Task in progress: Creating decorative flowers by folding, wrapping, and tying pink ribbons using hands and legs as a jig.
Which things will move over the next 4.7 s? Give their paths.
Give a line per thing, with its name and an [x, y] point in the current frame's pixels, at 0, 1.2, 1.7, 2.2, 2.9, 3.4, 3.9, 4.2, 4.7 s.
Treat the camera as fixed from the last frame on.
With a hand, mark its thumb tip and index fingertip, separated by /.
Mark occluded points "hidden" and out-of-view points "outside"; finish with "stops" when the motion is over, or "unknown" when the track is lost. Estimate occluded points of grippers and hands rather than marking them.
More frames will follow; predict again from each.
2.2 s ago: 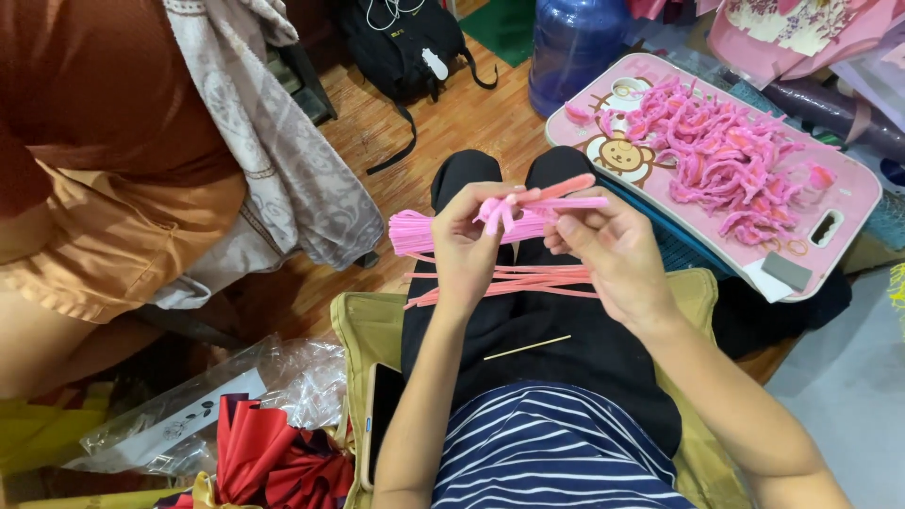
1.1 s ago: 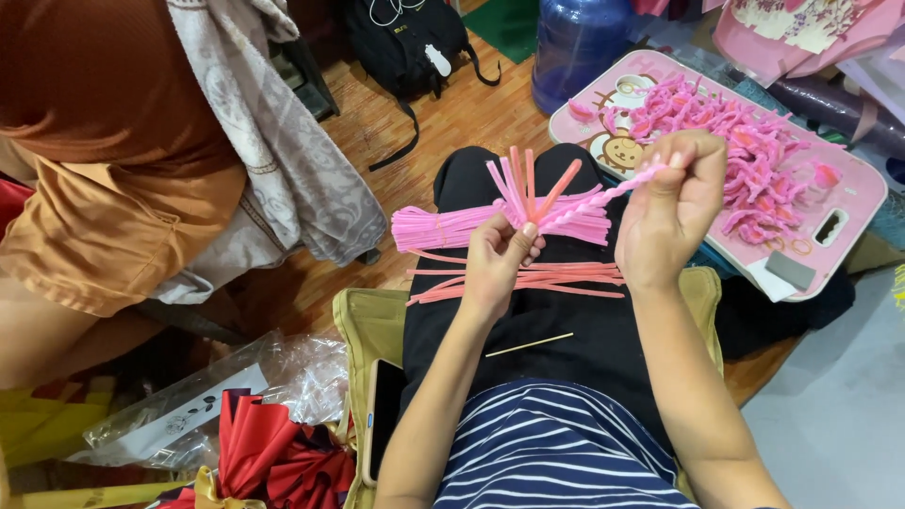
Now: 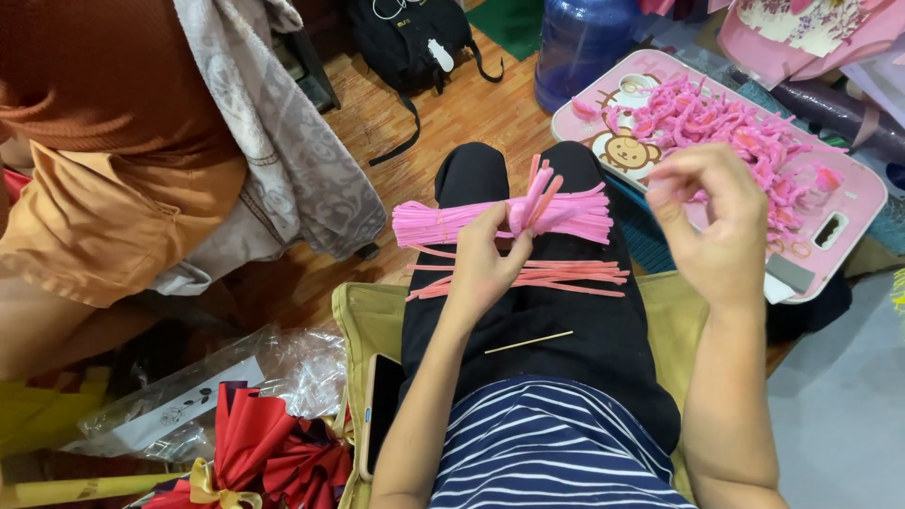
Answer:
pink and coral pipe-cleaner petal: [529, 212] [544, 212] [532, 211] [517, 222] [560, 244] [561, 244] [569, 248] [507, 194] [531, 217]
left hand: [524, 230]/[511, 239] [522, 223]/[537, 215] [510, 222]/[528, 217] [488, 218]/[504, 219] [555, 242]/[553, 243] [553, 241]/[549, 243] [557, 247]/[546, 261] [505, 206]/[501, 213] [544, 221]/[535, 233]
right hand: [652, 176]/[652, 179] [576, 213]/[572, 204] [567, 217]/[561, 217] [590, 221]/[596, 238] [648, 165]/[649, 185] [648, 167]/[646, 162] [672, 141]/[697, 154] [600, 220]/[604, 139] [532, 215]/[499, 205]

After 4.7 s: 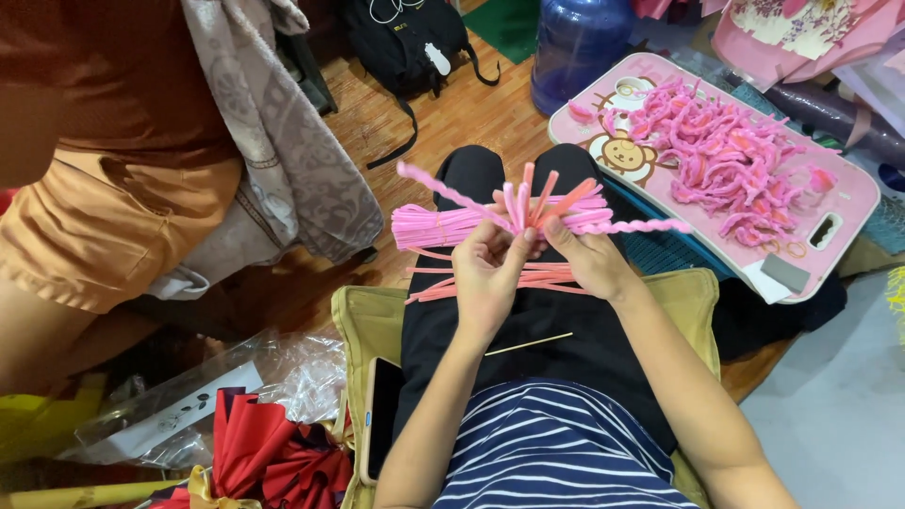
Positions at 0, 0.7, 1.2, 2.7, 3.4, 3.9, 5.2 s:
pink and coral pipe-cleaner petal: [529, 218] [573, 243] [582, 254] [612, 259] [603, 254] [608, 266] [628, 253]
left hand: [542, 222]/[534, 234] [584, 264]/[573, 274] [565, 287]/[566, 294] [602, 284]/[590, 307] [599, 279]/[592, 294] [607, 296]/[613, 313] [601, 251]/[601, 283]
right hand: [530, 216]/[497, 206] [562, 242]/[537, 251] [551, 258]/[545, 287] [607, 245]/[550, 266] [612, 257]/[531, 216] [581, 267]/[525, 244] [602, 241]/[541, 211]

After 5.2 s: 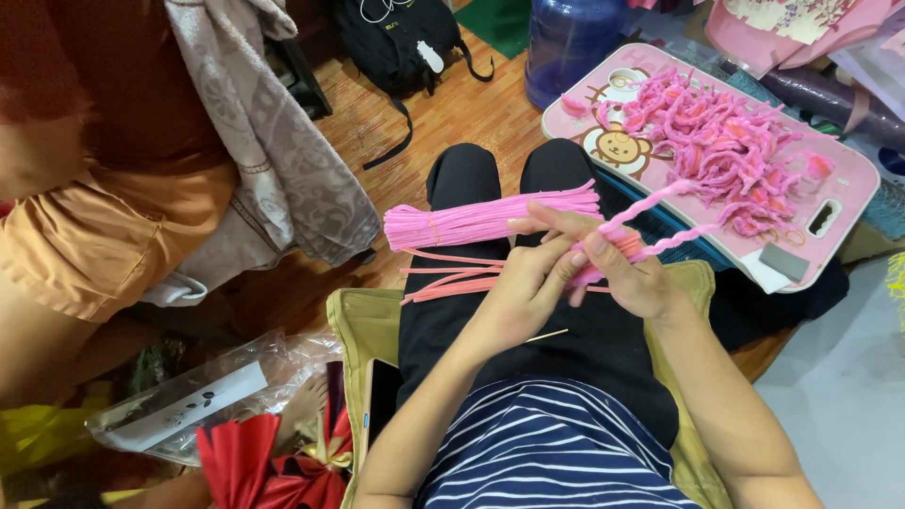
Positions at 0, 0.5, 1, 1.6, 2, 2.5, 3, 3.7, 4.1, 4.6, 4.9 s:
pink and coral pipe-cleaner petal: [614, 247] [617, 248] [633, 252] [622, 250] [629, 248] [640, 248] [639, 244] [627, 231] [605, 230] [612, 236] [633, 252]
left hand: [587, 247]/[589, 279] [602, 286]/[584, 257] [570, 266]/[574, 268] [586, 255]/[593, 255] [591, 270]/[583, 234] [598, 256]/[579, 271] [608, 268]/[602, 284] [578, 246]/[590, 255] [557, 234]/[571, 233] [572, 247]/[579, 252] [598, 271]/[599, 283]
right hand: [586, 237]/[526, 208] [638, 210]/[560, 179] [663, 211]/[587, 176] [647, 221]/[570, 197] [659, 209]/[578, 192] [663, 208]/[584, 191] [667, 200]/[585, 184] [619, 227]/[557, 187] [606, 234]/[545, 188] [615, 243]/[550, 196] [633, 235]/[558, 206]

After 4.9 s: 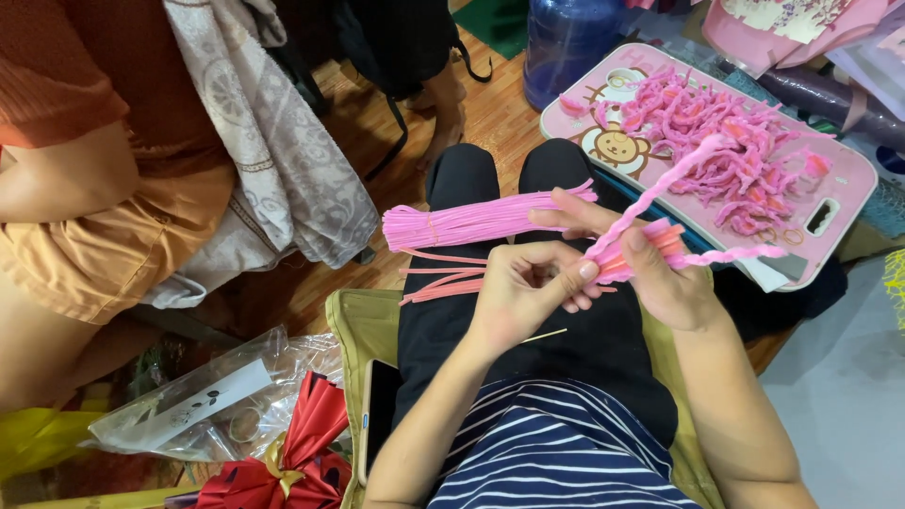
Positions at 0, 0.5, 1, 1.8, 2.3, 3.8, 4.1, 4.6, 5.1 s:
pink and coral pipe-cleaner petal: [631, 250] [635, 249] [628, 250] [568, 275] [563, 261] [520, 248] [520, 249] [522, 248] [533, 255]
left hand: [596, 270]/[598, 282] [605, 272]/[588, 250] [617, 283]/[608, 271] [580, 241]/[589, 273] [597, 255]/[593, 250] [548, 235]/[540, 222] [544, 231]/[534, 220] [543, 235]/[536, 219] [558, 240]/[545, 227]
right hand: [630, 234]/[556, 205] [648, 214]/[567, 205] [667, 212]/[596, 181] [612, 251]/[560, 218] [601, 250]/[566, 217] [557, 254]/[566, 228] [562, 251]/[567, 234] [560, 243]/[566, 230] [571, 245]/[573, 233]

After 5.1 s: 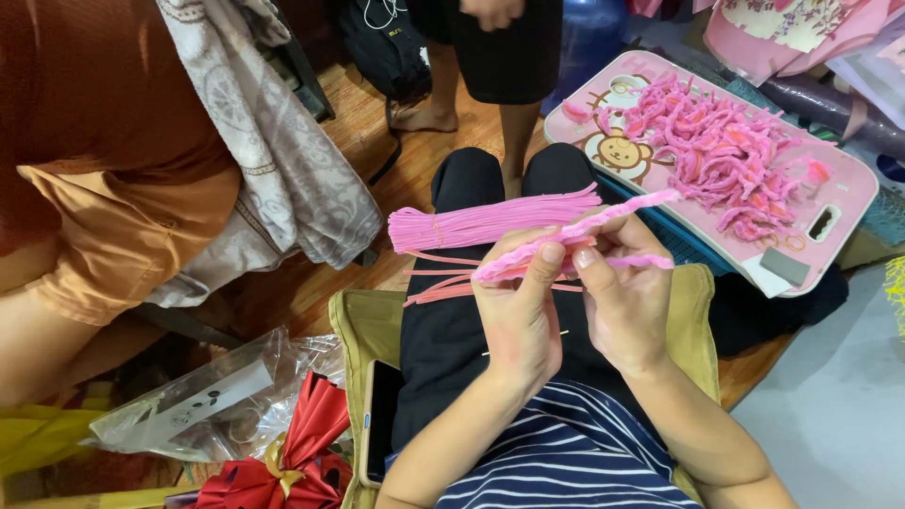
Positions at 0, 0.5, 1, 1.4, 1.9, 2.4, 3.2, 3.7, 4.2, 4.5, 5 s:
pink and coral pipe-cleaner petal: [537, 257] [535, 254] [547, 257] [514, 242] [499, 234] [529, 245] [511, 249] [500, 232] [498, 238] [499, 241] [504, 245]
left hand: [562, 243]/[549, 229] [559, 237]/[551, 233] [588, 246]/[571, 224] [545, 220]/[539, 222] [534, 213]/[522, 220] [583, 236]/[575, 235] [545, 229]/[549, 238] [530, 209]/[524, 217] [531, 215]/[523, 224] [537, 218]/[530, 231] [542, 225]/[538, 242]
right hand: [576, 247]/[577, 236] [567, 244]/[572, 227] [593, 215]/[593, 224] [587, 236]/[598, 202] [569, 241]/[569, 249] [559, 206]/[571, 198] [560, 215]/[562, 222] [540, 221]/[539, 223] [529, 250]/[541, 247] [540, 238]/[553, 247] [536, 243]/[550, 246]

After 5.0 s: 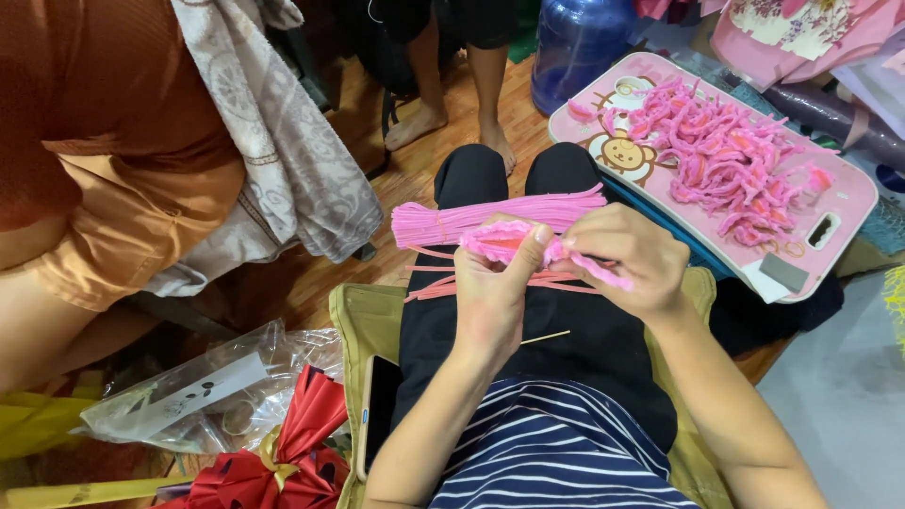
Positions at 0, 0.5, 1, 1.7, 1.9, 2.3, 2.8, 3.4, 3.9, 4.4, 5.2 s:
pink and coral pipe-cleaner petal: [515, 243] [511, 254] [506, 230] [584, 229] [584, 228] [581, 230] [571, 264] [568, 242] [583, 240] [571, 243] [569, 254]
left hand: [554, 224]/[549, 242] [546, 231]/[539, 241] [556, 226]/[552, 237] [574, 254]/[581, 257] [567, 251]/[581, 264] [559, 252]/[575, 274] [550, 254]/[559, 272] [540, 255]/[550, 264] [561, 260]/[574, 263] [548, 260]/[561, 269] [548, 259]/[555, 276]
right hand: [546, 243]/[561, 246] [552, 236]/[558, 242] [556, 249]/[561, 248] [585, 227]/[595, 215] [583, 229]/[591, 219] [580, 231]/[590, 224] [543, 256]/[529, 229] [547, 237]/[526, 212] [583, 214]/[553, 203] [601, 246]/[560, 233] [546, 243]/[532, 244]

